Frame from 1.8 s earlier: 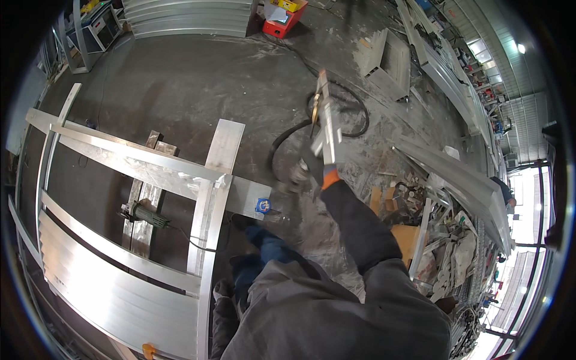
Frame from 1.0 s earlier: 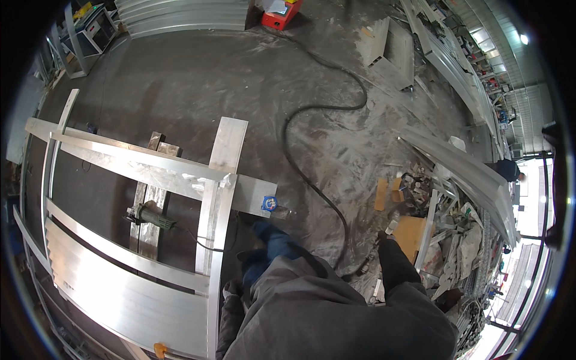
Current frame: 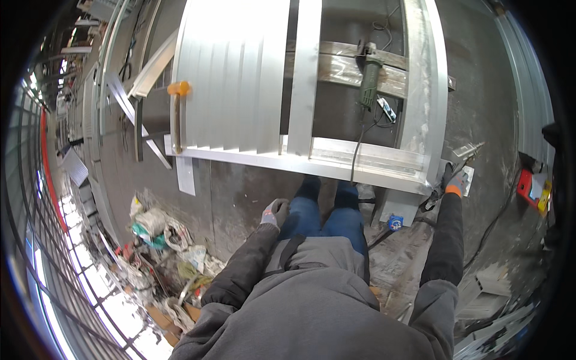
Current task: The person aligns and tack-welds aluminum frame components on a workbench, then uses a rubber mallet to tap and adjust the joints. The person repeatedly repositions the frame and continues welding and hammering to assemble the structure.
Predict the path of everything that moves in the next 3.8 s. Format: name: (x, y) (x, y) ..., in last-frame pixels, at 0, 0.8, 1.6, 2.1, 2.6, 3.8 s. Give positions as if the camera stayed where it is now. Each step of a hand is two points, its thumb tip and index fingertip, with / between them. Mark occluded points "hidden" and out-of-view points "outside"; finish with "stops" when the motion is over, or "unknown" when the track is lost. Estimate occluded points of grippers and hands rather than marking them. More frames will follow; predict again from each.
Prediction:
green angle grinder: (370, 76) (370, 76) (372, 69) (274, 115) (190, 126) (187, 134)
left hand: (286, 203)/(288, 203) (281, 160)/(281, 147) (305, 156)/(304, 143) (299, 161)/(296, 142) (205, 152)/(195, 138) (288, 141)/(277, 126)
right hand: (452, 165)/(461, 168) (386, 162)/(392, 155) (376, 79)/(380, 81) (299, 141)/(299, 144) (219, 144)/(225, 146) (321, 129)/(329, 131)

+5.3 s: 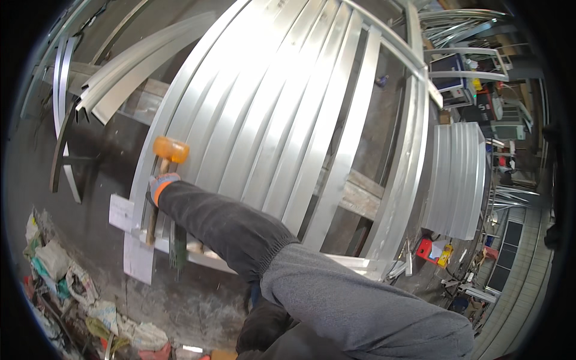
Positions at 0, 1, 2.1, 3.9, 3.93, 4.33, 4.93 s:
orange rubber mallet with wooden handle: (163, 171) (351, 258) (329, 272) (344, 273) (347, 272) (348, 268) (337, 266)
long flat aluminum slat: (351, 130) (351, 130) (351, 130) (336, 177) (336, 177) (341, 178) (345, 166)
left hand: (298, 263)/(293, 249) (292, 260)/(290, 251) (287, 259)/(285, 247) (316, 223)/(295, 212) (316, 223)/(295, 211) (314, 223)/(293, 211) (270, 255)/(265, 240)
right hand: (152, 190)/(158, 187) (346, 247)/(340, 253) (331, 262)/(326, 265) (343, 267)/(336, 270) (346, 265)/(339, 269) (346, 264)/(340, 264) (335, 261)/(327, 261)

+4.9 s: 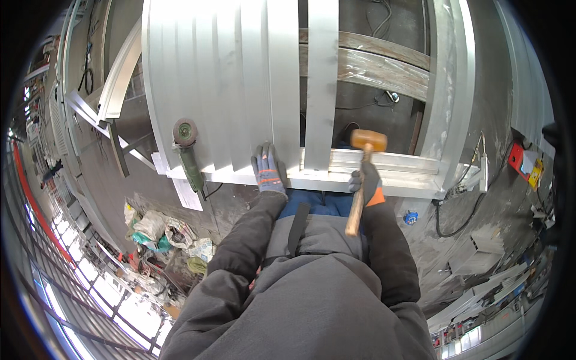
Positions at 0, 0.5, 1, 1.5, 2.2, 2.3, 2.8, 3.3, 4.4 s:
orange rubber mallet with wooden handle: (364, 167) (355, 165) (371, 153) (350, 160) (353, 151) (362, 138) (398, 100) (418, 25) hidden
left hand: (282, 160)/(270, 144) (285, 163)/(273, 147) (286, 164)/(276, 145) (287, 161)/(274, 144) (286, 164)/(274, 146) (285, 162)/(273, 145) (288, 162)/(275, 145) (288, 68)/(277, 46) (288, 26)/(287, 9)
right hand: (366, 160)/(360, 161) (363, 157)/(358, 160) (371, 161)/(373, 161) (349, 153)/(345, 162) (348, 145)/(347, 153) (358, 140)/(357, 144) (390, 112)/(391, 119) (414, 49)/(408, 53) unknown

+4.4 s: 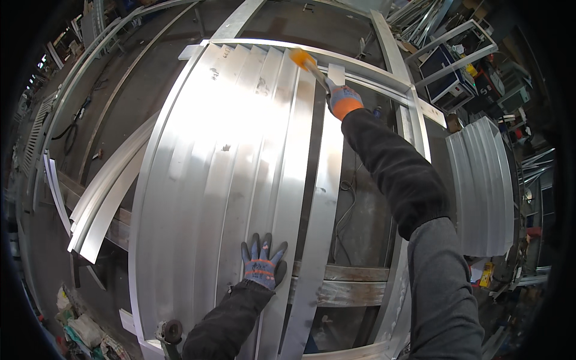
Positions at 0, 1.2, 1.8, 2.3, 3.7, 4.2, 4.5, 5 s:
orange rubber mallet with wooden handle: (314, 72) (281, 37) (270, 34) (290, 47) (255, 28) (360, 115) (362, 263) (336, 344)
left hand: (283, 263)/(284, 244) (284, 266)/(287, 246) (283, 266)/(286, 246) (282, 266)/(286, 246) (282, 268)/(285, 248) (287, 264)/(288, 243) (286, 258)/(284, 236) (257, 350)/(243, 340)
right hand: (331, 93)/(332, 91) (302, 67)/(303, 65) (298, 65)/(294, 58) (308, 73)/(310, 72) (303, 69)/(301, 64) (367, 155)/(365, 155) (355, 290)/(356, 279) (350, 359)/(350, 348)

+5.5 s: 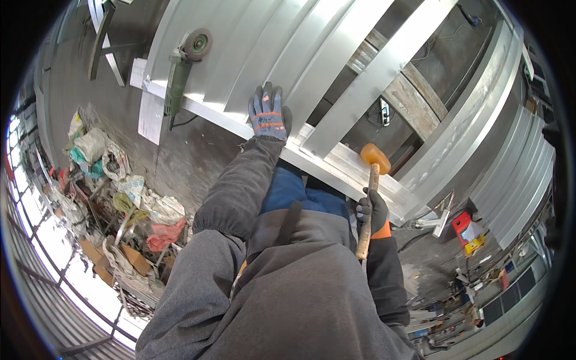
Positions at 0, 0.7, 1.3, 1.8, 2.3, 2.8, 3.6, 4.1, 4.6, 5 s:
orange rubber mallet with wooden handle: (373, 184) (328, 185) (443, 128) (393, 164) (268, 232) (322, 258) (382, 283) (451, 242) (503, 193) (534, 136)
left hand: (286, 109)/(280, 88) (285, 109)/(278, 88) (277, 113)/(273, 91) (278, 103)/(270, 84) (278, 73)/(274, 54) (284, 133)/(289, 112) (408, 240)/(405, 236) (450, 208)/(446, 204) (490, 159)/(486, 153) (503, 82)/(498, 72)
right hand: (374, 190)/(366, 190) (324, 192)/(319, 195) (403, 169)/(406, 161) (373, 196)/(377, 197) (247, 233)/(243, 230) (253, 254)/(249, 249) (390, 278)/(387, 276) (449, 247)/(446, 247) (501, 197)/(499, 198) (533, 147)/(533, 151)

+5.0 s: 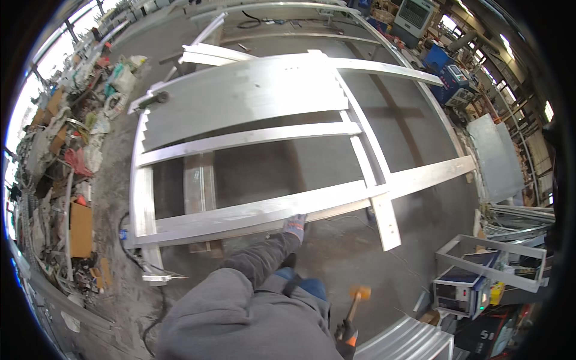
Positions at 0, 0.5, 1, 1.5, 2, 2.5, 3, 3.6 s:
orange rubber mallet with wooden handle: (355, 308) (397, 145) (360, 114) (362, 113) (362, 115) (365, 118) (382, 152) (358, 121)
left hand: (302, 224)/(304, 216) (328, 197)/(317, 193) (324, 199)/(316, 196) (327, 204)/(318, 200) (326, 206)/(318, 203) stops
right hand: (347, 319)/(345, 324) (405, 168)/(407, 171) (374, 107)/(376, 104) (380, 110)/(376, 108) (382, 112)/(379, 109) (384, 113)/(382, 109) (395, 132)/(392, 132) (375, 118)/(374, 114)

